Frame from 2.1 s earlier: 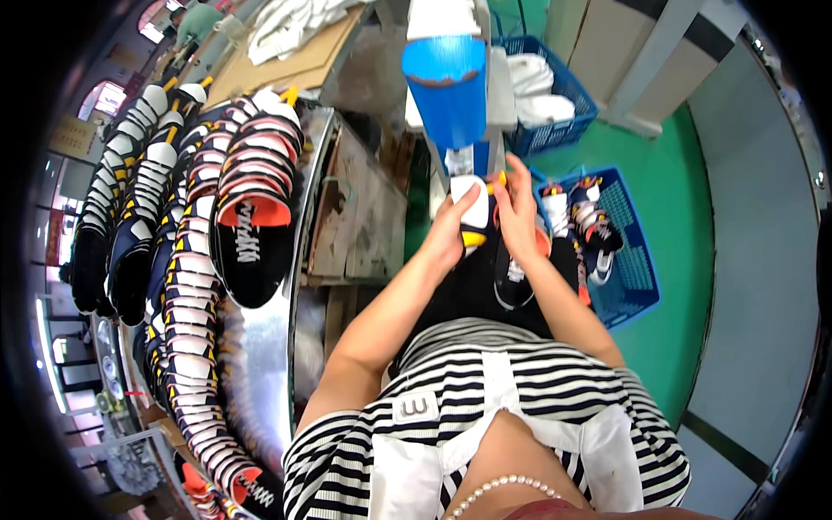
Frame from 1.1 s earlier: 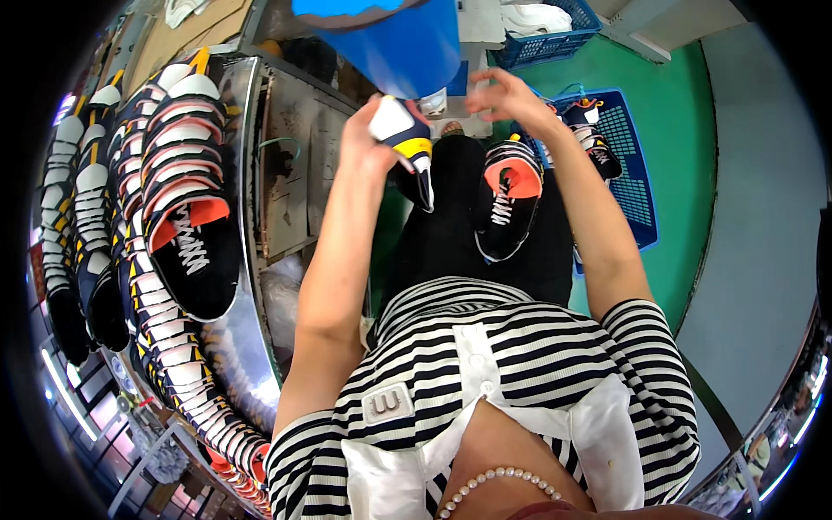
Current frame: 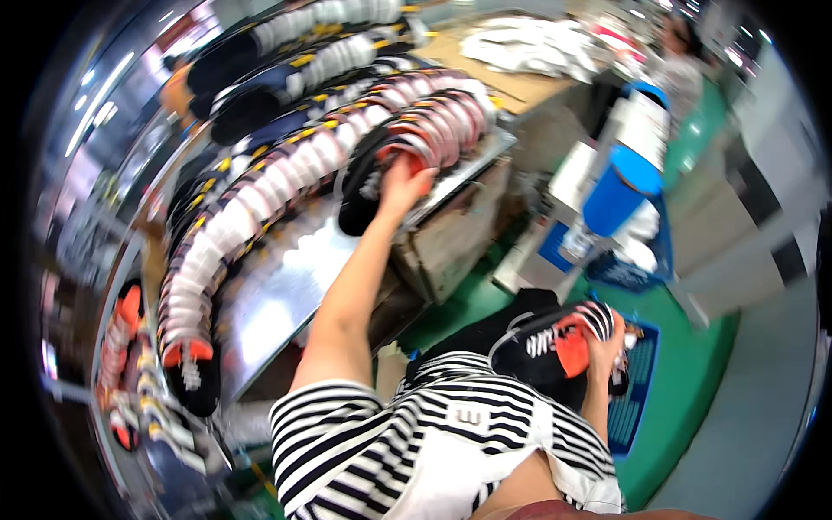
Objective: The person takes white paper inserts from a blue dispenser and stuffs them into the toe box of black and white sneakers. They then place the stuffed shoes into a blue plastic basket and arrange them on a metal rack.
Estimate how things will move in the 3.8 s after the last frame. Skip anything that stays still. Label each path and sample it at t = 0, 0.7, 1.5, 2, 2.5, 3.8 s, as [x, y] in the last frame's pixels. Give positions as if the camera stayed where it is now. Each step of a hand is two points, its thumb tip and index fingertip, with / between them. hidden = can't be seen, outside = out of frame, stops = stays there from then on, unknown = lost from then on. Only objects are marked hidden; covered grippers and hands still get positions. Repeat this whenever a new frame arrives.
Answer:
small stack of sneaker uppers: [556, 343] [557, 320] [546, 283] [565, 288] [511, 261] [495, 274]
left hand: [431, 170]/[416, 150] [579, 323]/[577, 325] [558, 238]/[558, 242] [524, 226]/[529, 232] [559, 264]/[555, 259] [563, 270]/[556, 260]
right hand: [585, 327]/[609, 310] [611, 322]/[612, 318] [575, 247]/[571, 251] [620, 250]/[613, 257] [601, 281]/[604, 279] [571, 259]/[564, 267]

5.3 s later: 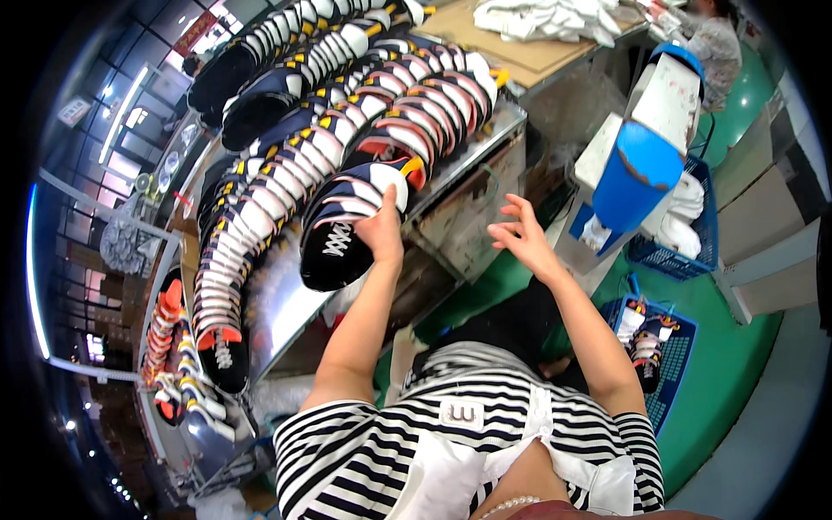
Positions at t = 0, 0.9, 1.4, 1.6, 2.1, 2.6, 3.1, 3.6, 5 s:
small stack of sneaker uppers: [351, 224] [371, 211] hidden hidden hidden hidden hidden hidden hidden
nested stack of sneaker uppers: [650, 351] [650, 351] [650, 351] [650, 351] [698, 336] [664, 350] [616, 312] [618, 315] [634, 305]
long stack of sneaker uppers: [629, 322] [629, 322] [629, 322] [629, 322] [629, 322] [629, 322] [629, 322] [629, 322] [595, 385]
navy and white sneaker upper: [626, 398] [626, 398] [626, 398] [626, 398] [626, 398] [626, 398] [621, 394] [563, 444] [576, 452]
left hand: [392, 187]/[363, 180] [408, 223]/[393, 211] [610, 336]/[617, 329] [634, 336]/[639, 329] [653, 358]/[670, 325] [651, 349]/[660, 322] [653, 319]/[657, 284] [646, 311]/[657, 282] [659, 306]/[672, 270]
right hand: [493, 227]/[510, 195] [525, 249]/[538, 223] [624, 391]/[625, 391] [627, 378]/[633, 383] [661, 354]/[652, 356] [660, 354]/[655, 350] [632, 400]/[638, 399] [585, 432]/[581, 436] [593, 432]/[603, 427]

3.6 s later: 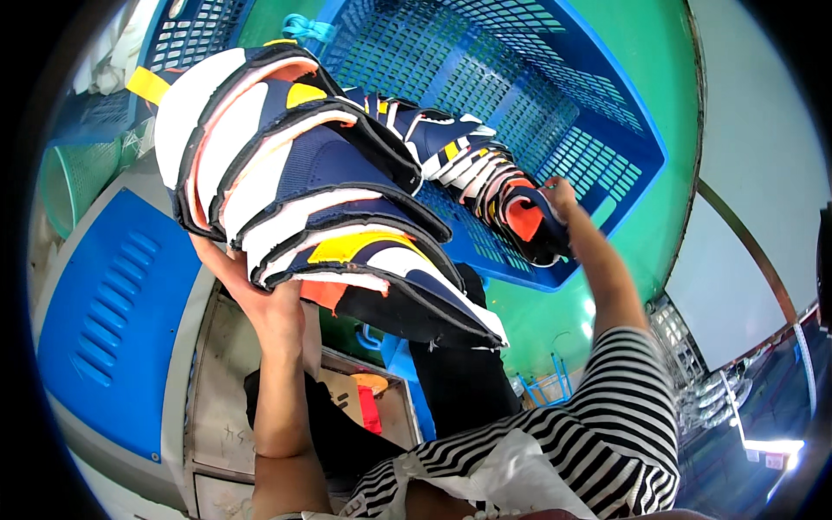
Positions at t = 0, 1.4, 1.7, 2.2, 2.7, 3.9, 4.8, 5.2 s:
nested stack of sneaker uppers: [318, 195] [262, 337] [312, 510] [374, 413] [416, 433] outside outside outside
long stack of sneaker uppers: [462, 162] [469, 181] [492, 231] outside [442, 496] [411, 421] stops
navy and white sneaker upper: [543, 224] [568, 246] [577, 272] hidden hidden hidden hidden hidden
left hand: [290, 250]/[197, 210] [265, 357]/[135, 335] [305, 498]/[189, 488] [342, 405]/[269, 405] [355, 412]/[286, 373] outside outside outside
right hand: [540, 189]/[544, 187] [551, 211]/[549, 179] [582, 232]/[584, 212] [580, 507]/[574, 485] [436, 468]/[445, 438] outside outside outside

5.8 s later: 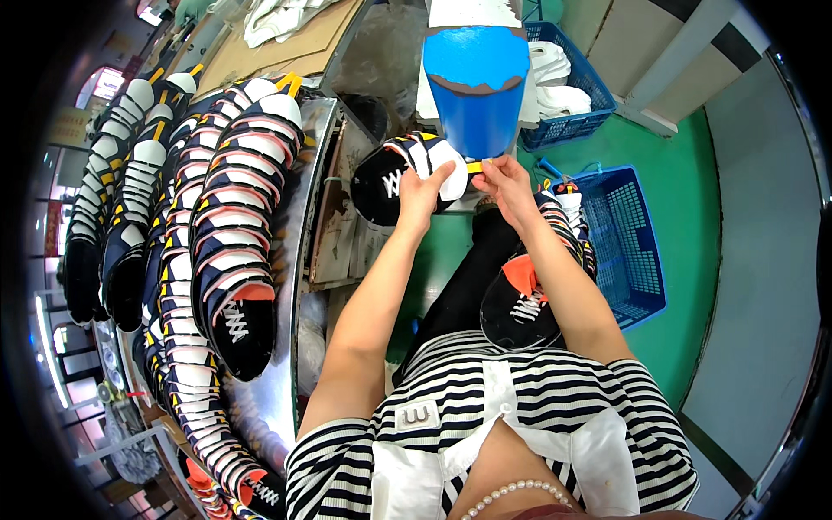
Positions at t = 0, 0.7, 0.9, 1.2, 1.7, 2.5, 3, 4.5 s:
nested stack of sneaker uppers: [410, 175] [287, 351] [251, 380] [254, 378] [232, 344] [249, 346] stops
long stack of sneaker uppers: [536, 276] [539, 267] [535, 270] [545, 263] [543, 262] [553, 258] stops
small stack of sneaker uppers: hidden hidden hidden hidden hidden [433, 259] [433, 219] [432, 201]
left hand: [452, 166]/[448, 158] [300, 359]/[288, 341] [254, 341]/[236, 341] [256, 367]/[239, 357] [225, 279]/[214, 284] [475, 229]/[479, 219] [430, 191]/[436, 192] [452, 178]/[447, 171]
right hand: [488, 161]/[488, 165] [547, 266]/[545, 234] [546, 263]/[546, 231] [549, 264]/[552, 229] [556, 261]/[559, 227] [484, 237]/[518, 190] [500, 196]/[501, 191] [477, 179]/[478, 175]

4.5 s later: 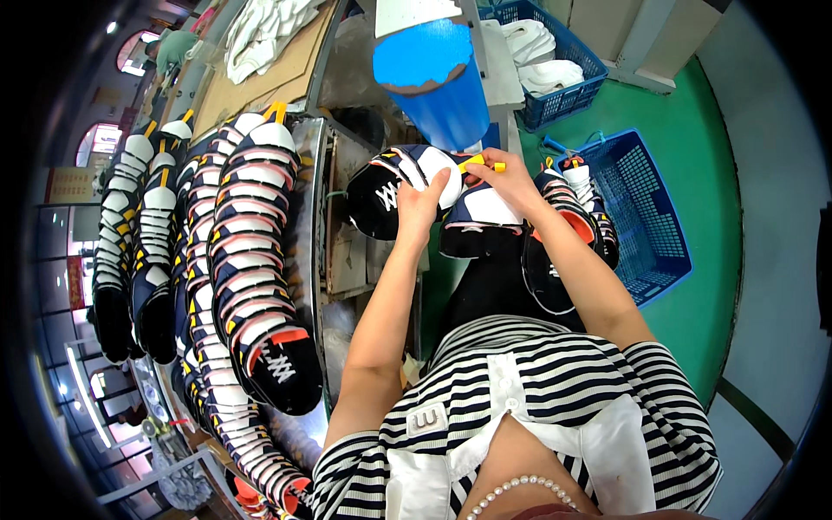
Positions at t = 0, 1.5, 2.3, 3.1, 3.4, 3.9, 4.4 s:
long stack of sneaker uppers: [567, 231] [567, 231] [564, 243] [567, 233] [568, 222] [568, 205] [568, 205]
small stack of sneaker uppers: [429, 198] [404, 190] [383, 333] [265, 390] [273, 394] stops
small stack of sneaker uppers: hidden hidden hidden hidden [528, 227] [433, 247] [435, 197]
left hand: [444, 172]/[440, 166] [437, 162]/[432, 153] [375, 316]/[370, 306] [268, 338]/[247, 348] [358, 355]/[341, 347] [440, 224]/[456, 226] [448, 178]/[452, 179]
right hand: [470, 168]/[472, 164] [476, 149]/[478, 157] [545, 197]/[543, 189] [583, 201]/[582, 176] [555, 186]/[569, 148] [496, 189]/[491, 187] [473, 169]/[470, 174]

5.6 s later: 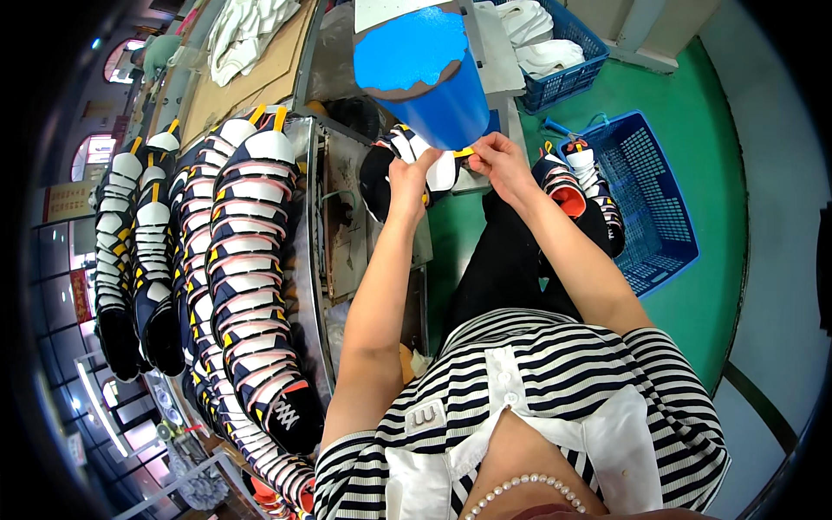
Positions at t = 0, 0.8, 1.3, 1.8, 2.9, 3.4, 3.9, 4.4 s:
small stack of sneaker uppers: [406, 172] [349, 384] [293, 424] [303, 428] stops
small stack of sneaker uppers: hidden hidden [567, 190] [474, 244] [457, 215] [479, 217] [450, 221] [427, 179]
left hand: [438, 149]/[436, 143] [357, 377]/[340, 367] [275, 388]/[263, 383] [504, 271]/[498, 244] [446, 164]/[453, 163] [412, 143]/[424, 138] [455, 210]/[453, 198] [442, 157]/[439, 146]
right hand: [474, 138]/[477, 144] [553, 179]/[536, 153] [593, 153]/[593, 124] [513, 199]/[527, 165] [472, 165]/[479, 161] [497, 128]/[494, 137] [538, 138]/[529, 138] [475, 146]/[478, 149]

